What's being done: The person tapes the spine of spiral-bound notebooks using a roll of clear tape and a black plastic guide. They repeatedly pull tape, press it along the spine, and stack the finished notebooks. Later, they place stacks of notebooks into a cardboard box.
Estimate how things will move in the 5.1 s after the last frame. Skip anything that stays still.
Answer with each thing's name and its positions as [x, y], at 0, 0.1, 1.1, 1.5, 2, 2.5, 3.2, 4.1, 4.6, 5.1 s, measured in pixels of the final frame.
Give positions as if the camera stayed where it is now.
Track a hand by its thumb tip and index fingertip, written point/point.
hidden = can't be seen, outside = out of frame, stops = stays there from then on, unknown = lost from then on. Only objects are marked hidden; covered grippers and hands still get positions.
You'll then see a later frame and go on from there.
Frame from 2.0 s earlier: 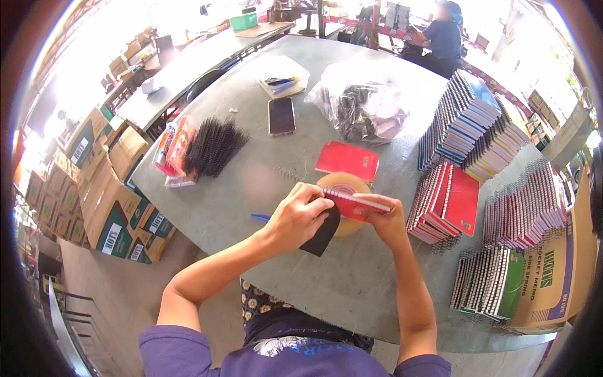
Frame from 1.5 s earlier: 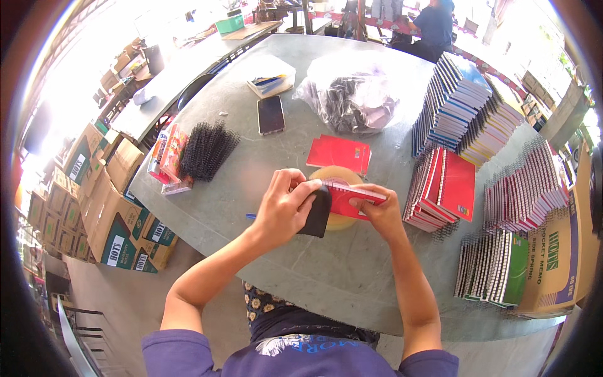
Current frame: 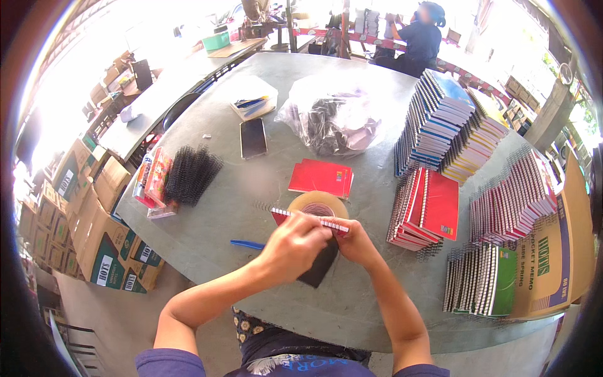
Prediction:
red spiral notebook: [320, 224] [339, 229] [324, 224] [289, 219] [337, 203] [429, 191] [428, 196] stops
red spiral notebook: [322, 177] [322, 177] [322, 177] [322, 177] [322, 177] [322, 177] [319, 177] [306, 224] stops
black rounded plastic guide: [319, 261] [312, 231] [313, 283] stops
left hand: [322, 242]/[327, 235] [308, 212]/[307, 200] [331, 228]/[333, 208] [341, 234]/[343, 227] [306, 202]/[313, 179] [409, 230]/[432, 219] [289, 189]/[294, 181] [202, 181]/[194, 179] [213, 195]/[207, 196] [238, 190]/[236, 167]
right hand: [325, 232]/[314, 220] [325, 234]/[313, 222] [340, 232]/[340, 220] [340, 231]/[339, 223] [376, 230]/[378, 215] [468, 222]/[459, 202] [392, 265]/[381, 243] [319, 221]/[321, 216] [317, 221]/[318, 213] [307, 217]/[308, 206]

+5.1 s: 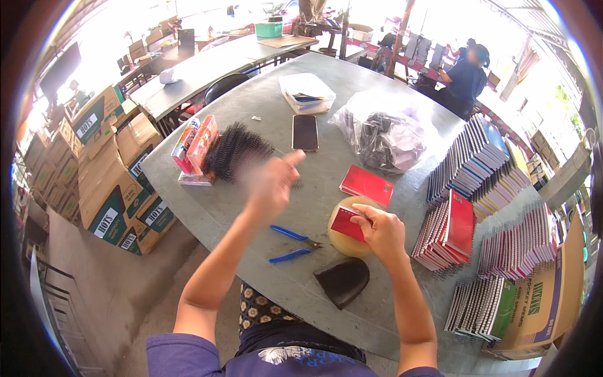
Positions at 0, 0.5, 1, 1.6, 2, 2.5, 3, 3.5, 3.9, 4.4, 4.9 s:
red spiral notebook: [351, 223] [350, 223] [347, 222] [344, 224] [348, 223] [351, 222] [372, 228] [375, 225] [373, 225] [372, 232] [373, 231]
black rounded plastic guide: [342, 281] [342, 281] [342, 281] [342, 281] [342, 281] [342, 281] [338, 209] [347, 205] [350, 271] [335, 277] [335, 277]
black spiral binding coil: [283, 162] [312, 205] [301, 202] [313, 207] [319, 204] [325, 202] [328, 202] [331, 202] [333, 202] [346, 218] [350, 219]
left hand: [297, 176]/[301, 155] [325, 218]/[334, 202] [332, 212]/[332, 207] [330, 214]/[332, 203] [335, 209]/[331, 200] [342, 207]/[333, 198] [329, 207]/[336, 185] [337, 191]/[344, 177] [356, 254]/[360, 240] [356, 227]/[357, 219] [352, 229]/[351, 217]
right hand: [355, 217]/[357, 208] [357, 217]/[354, 209] [357, 218]/[353, 207] [354, 220]/[352, 211] [347, 223]/[355, 211] [353, 219]/[360, 210] [375, 233]/[376, 222] [369, 236]/[369, 221] [371, 234]/[370, 221] [367, 240]/[365, 223] [366, 240]/[363, 224]

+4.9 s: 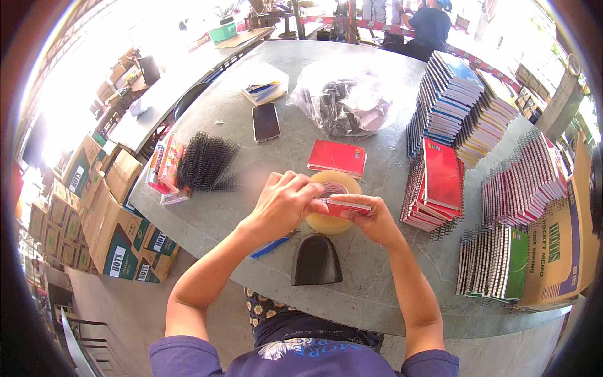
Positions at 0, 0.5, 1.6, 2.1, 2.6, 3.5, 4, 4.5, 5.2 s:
red spiral notebook: [335, 206] [340, 208] [345, 203] [326, 205] [339, 213] [343, 206] [342, 207] [339, 208] [306, 201]
black rounded plastic guide: [316, 261] [316, 261] [330, 233] [340, 256] [338, 278] stops
black spiral binding coil: [316, 198] hidden [318, 193] [320, 198] [337, 208] hidden hidden hidden hidden
left hand: [319, 208]/[314, 196] [323, 217]/[315, 202] [324, 211]/[331, 199] [340, 242]/[346, 226] [335, 211]/[337, 196] [342, 202]/[343, 192] [333, 207]/[333, 190] [338, 207]/[332, 188] [357, 215]/[357, 205]
right hand: [341, 216]/[332, 199] [341, 215]/[334, 200] [345, 214]/[337, 202] [342, 216]/[334, 202] [355, 213]/[359, 202] [356, 205]/[349, 194] [354, 206]/[351, 194] [350, 206]/[347, 196] [355, 212]/[353, 213]

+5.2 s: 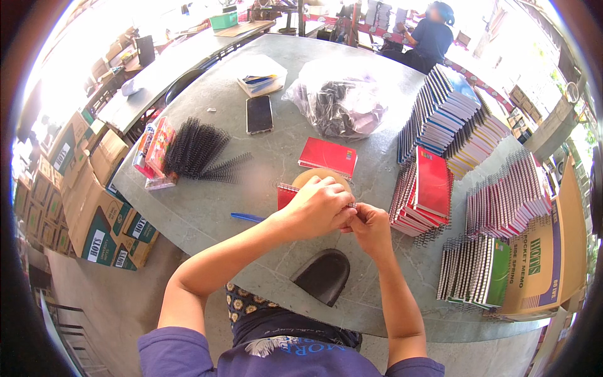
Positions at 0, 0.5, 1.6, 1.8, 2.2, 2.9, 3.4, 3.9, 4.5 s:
red spiral notebook: [294, 197] [293, 195] [438, 181] stops
red spiral notebook: [329, 156] [329, 156] [329, 156] [328, 155] [312, 155] [304, 196] [297, 200] stops
black spiral binding coil: hidden hidden hidden hidden hidden hidden [213, 133] [252, 186] [257, 184]
left hand: [347, 215]/[347, 205] [349, 216]/[348, 207] [297, 162]/[301, 157] [306, 169]/[310, 160] [286, 164]/[294, 154] [242, 182]/[240, 175] [222, 128]/[216, 128] [274, 193]/[277, 180] [283, 179]/[282, 188]
right hand: [344, 211]/[341, 213] [345, 211]/[340, 214] [346, 186]/[345, 178] [332, 198]/[333, 193] [329, 177]/[329, 165] [312, 198]/[317, 186] [306, 188]/[308, 182] [307, 189]/[307, 185] [310, 190]/[303, 183]

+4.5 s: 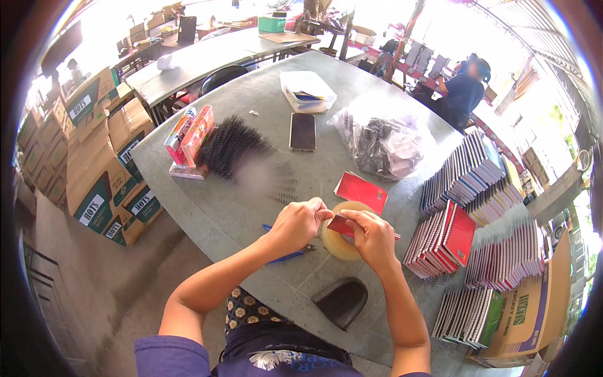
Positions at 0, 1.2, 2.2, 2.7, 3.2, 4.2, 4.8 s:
red spiral notebook: [344, 225] [349, 220] [347, 221] [363, 219] [368, 229] [349, 229] [344, 230]
black rounded plastic guide: [341, 302] [341, 302] [341, 302] [335, 270] [330, 243] [312, 288] [312, 288]
black spiral binding coil: [301, 203] [315, 195] [312, 208] [317, 192] [313, 198] [316, 206] [318, 207]
left hand: [330, 205]/[323, 213] [345, 281]/[344, 260] [332, 275]/[327, 260] [338, 259]/[350, 241] [328, 231]/[336, 219] [318, 215]/[332, 207] [333, 218]/[333, 212]
right hand: [351, 221]/[345, 213] [348, 215]/[352, 209] [345, 216]/[349, 211] [369, 232]/[375, 213] [366, 235]/[371, 219] [359, 231]/[359, 219] [346, 228]/[346, 213]

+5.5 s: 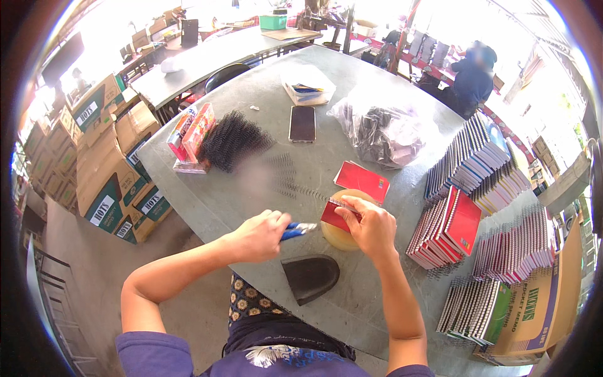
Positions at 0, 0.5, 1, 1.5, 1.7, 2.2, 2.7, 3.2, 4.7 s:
red spiral notebook: [339, 217] [339, 216] [346, 214] [363, 222] [365, 225] [367, 229] [374, 232] [353, 221] [364, 225]
black rounded plastic guide: [311, 278] [311, 278] [311, 278] [324, 199] [337, 230] [343, 239] [363, 222] [344, 284] [344, 283]
blue-handled cutting pliers: [294, 230] [321, 212] [288, 229] [267, 220] [260, 217] stops
black spiral binding coil: [307, 192] [310, 183] [313, 182] hidden hidden hidden hidden [352, 211] [366, 218]
left hand: [282, 241]/[288, 224] [314, 228]/[307, 206] [293, 242]/[282, 224] [324, 210]/[330, 190] [324, 214]/[334, 200] [334, 215]/[346, 205] [352, 204]/[363, 191] [351, 269]/[358, 255] [351, 224]/[357, 205]
right hand: [341, 209]/[347, 200] [341, 208]/[346, 201] [358, 216]/[361, 203] [363, 227]/[367, 211] [361, 230]/[364, 214] [360, 236]/[360, 221] [364, 236]/[361, 220] [360, 234]/[359, 219] [373, 228]/[369, 217]

